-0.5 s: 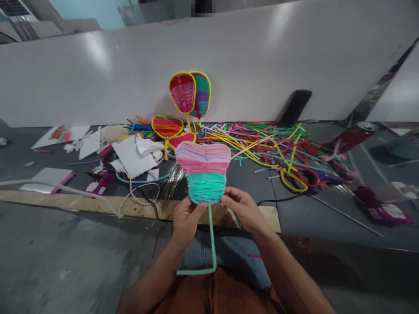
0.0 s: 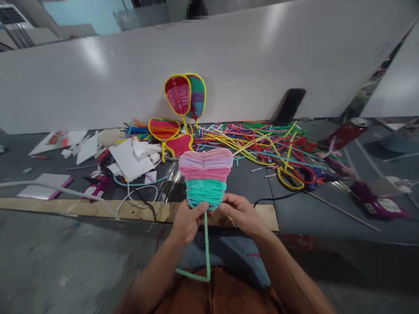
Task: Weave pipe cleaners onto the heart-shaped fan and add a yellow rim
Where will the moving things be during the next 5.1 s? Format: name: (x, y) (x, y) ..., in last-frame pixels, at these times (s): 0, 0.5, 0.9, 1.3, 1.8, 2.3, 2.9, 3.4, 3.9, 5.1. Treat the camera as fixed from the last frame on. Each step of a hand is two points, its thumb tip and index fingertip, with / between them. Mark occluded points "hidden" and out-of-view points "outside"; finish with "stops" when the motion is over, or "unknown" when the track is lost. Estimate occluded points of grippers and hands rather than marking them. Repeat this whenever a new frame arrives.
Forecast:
heart-shaped pink and teal pipe cleaner fan: (206, 178) (214, 181) (206, 178) (206, 177) (207, 178) (206, 178) (212, 188) (210, 220) (211, 222) (215, 220)
light blue pipe cleaner: (215, 208) (218, 209) (217, 207) (214, 205) (212, 206) (203, 210) (206, 199) (204, 185) (208, 189) (220, 188)
right hand: (220, 205)/(213, 205) (220, 206)/(216, 206) (219, 202)/(215, 203) (217, 205)/(215, 203) (220, 201)/(220, 202) (224, 194)/(223, 197) (226, 182)/(218, 185) (225, 190)/(221, 187) (218, 193)/(223, 186) (229, 191)/(228, 198)

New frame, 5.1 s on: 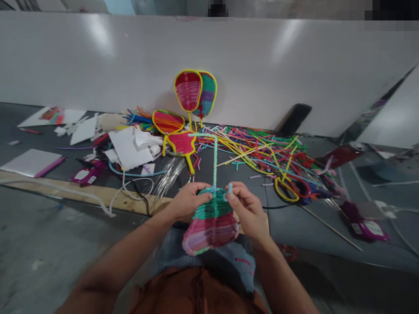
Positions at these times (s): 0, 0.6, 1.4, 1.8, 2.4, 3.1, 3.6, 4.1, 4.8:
heart-shaped pink and teal pipe cleaner fan: (212, 222) (208, 220) (210, 245) (213, 255) (204, 251) (204, 230) (225, 195) (214, 175) (208, 173)
light blue pipe cleaner: (220, 190) (214, 191) (216, 217) (220, 221) (214, 213) (208, 202) (215, 209) (216, 205) (216, 203)
left hand: (215, 197)/(218, 196) (213, 196)/(209, 194) (215, 214)/(212, 211) (218, 225)/(215, 220) (218, 223)/(209, 218) (211, 205)/(204, 206) (211, 200)/(216, 214) (217, 206)/(218, 201) (216, 202)/(217, 199)
right hand: (230, 195)/(228, 201) (220, 199)/(218, 207) (223, 200)/(219, 201) (224, 205)/(224, 211) (227, 203)/(217, 201) (221, 210)/(219, 206) (228, 220)/(218, 221) (224, 205)/(226, 204) (225, 201)/(228, 206)

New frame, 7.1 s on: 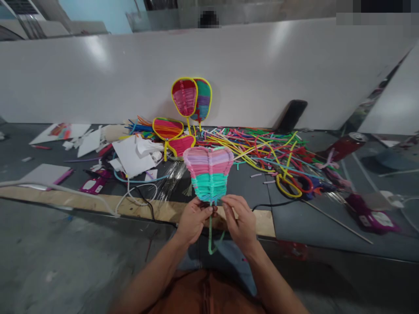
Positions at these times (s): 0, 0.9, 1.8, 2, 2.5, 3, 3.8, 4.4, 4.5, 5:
heart-shaped pink and teal pipe cleaner fan: (209, 173) (208, 175) (206, 176) (209, 175) (212, 176) (211, 176) (216, 178) (218, 179) (219, 179) (216, 181)
light blue pipe cleaner: (213, 201) (209, 201) (212, 204) (213, 203) (214, 204) (214, 204) (217, 205) (215, 207) (216, 207) (213, 211)
left hand: (216, 208)/(213, 198) (210, 202)/(212, 200) (209, 201)/(211, 199) (212, 204)/(213, 199) stops
right hand: (224, 206)/(218, 201) (216, 206)/(210, 203) (220, 209)/(214, 206) (220, 209)/(214, 206) (221, 206)/(218, 207) (221, 207)/(216, 208) (228, 204)/(225, 202) (219, 206)/(218, 208) (220, 205)/(219, 207) (218, 209)/(217, 209)

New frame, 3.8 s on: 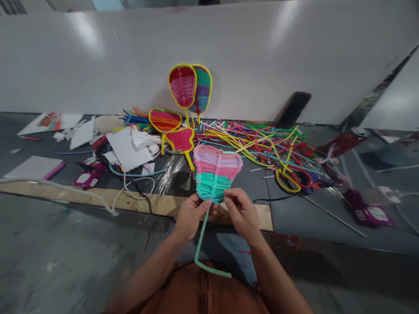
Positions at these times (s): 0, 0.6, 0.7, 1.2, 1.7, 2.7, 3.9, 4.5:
heart-shaped pink and teal pipe cleaner fan: (215, 173) (218, 173) (219, 173) (215, 176) (223, 174) (221, 174) (218, 176) (228, 175)
light blue pipe cleaner: (216, 200) (214, 202) (215, 202) (212, 206) (217, 203) (217, 204) (215, 209) (220, 205)
left hand: (213, 201)/(213, 197) (214, 201)/(213, 201) (214, 202)/(214, 200) (212, 200)/(215, 199) (209, 202)/(204, 193) (202, 200)/(212, 201) (214, 206)/(215, 202) (219, 202)/(222, 196)
right hand: (227, 199)/(225, 197) (218, 201)/(217, 203) (219, 200)/(218, 202) (217, 204)/(216, 203) (225, 200)/(224, 203) (225, 203)/(223, 205) (223, 207)/(221, 210) (223, 201)/(224, 206)

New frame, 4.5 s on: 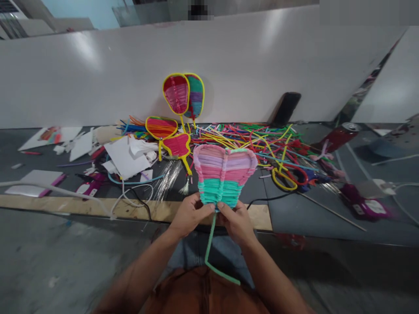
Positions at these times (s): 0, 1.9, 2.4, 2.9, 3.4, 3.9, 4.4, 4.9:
heart-shaped pink and teal pipe cleaner fan: (223, 177) (222, 179) (220, 178) (220, 178) (220, 177) (215, 178) (212, 176) (207, 179)
left hand: (215, 204)/(218, 198) (217, 200)/(217, 197) (216, 209)/(218, 203) (215, 206)/(218, 203) (216, 208)/(217, 205) (214, 212)/(213, 211) (215, 208)/(214, 203) (213, 211)/(215, 210)
right hand: (219, 203)/(222, 209) (219, 201)/(216, 204) (221, 206)/(218, 205) (222, 206)/(219, 206) (220, 204)/(218, 203) (219, 206)/(217, 208) (218, 207)/(216, 202) (216, 209)/(216, 208)

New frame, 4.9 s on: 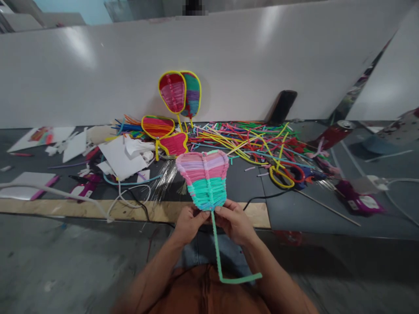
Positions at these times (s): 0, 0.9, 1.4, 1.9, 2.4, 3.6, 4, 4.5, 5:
heart-shaped pink and teal pipe cleaner fan: (206, 179) (215, 177) (214, 176) (219, 176) (216, 178) (214, 178) (220, 175) (205, 174) (210, 176)
light blue pipe cleaner: (211, 208) (212, 204) (212, 202) (213, 205) (211, 206) (210, 208) (211, 205) (205, 201) (209, 202)
left hand: (211, 211)/(214, 210) (215, 208)/(212, 204) (214, 206)/(211, 203) (210, 204)/(210, 201) (209, 203)/(211, 199) (207, 203)/(207, 199) (210, 209)/(213, 214) (204, 205)/(203, 211) (211, 206)/(210, 214)
right hand: (215, 209)/(215, 207) (222, 201)/(219, 208) (213, 206)/(213, 206) (218, 202)/(217, 206) (215, 204)/(213, 205) (215, 203)/(216, 207) (217, 203)/(214, 205) (215, 205)/(213, 206) (212, 204)/(212, 206)

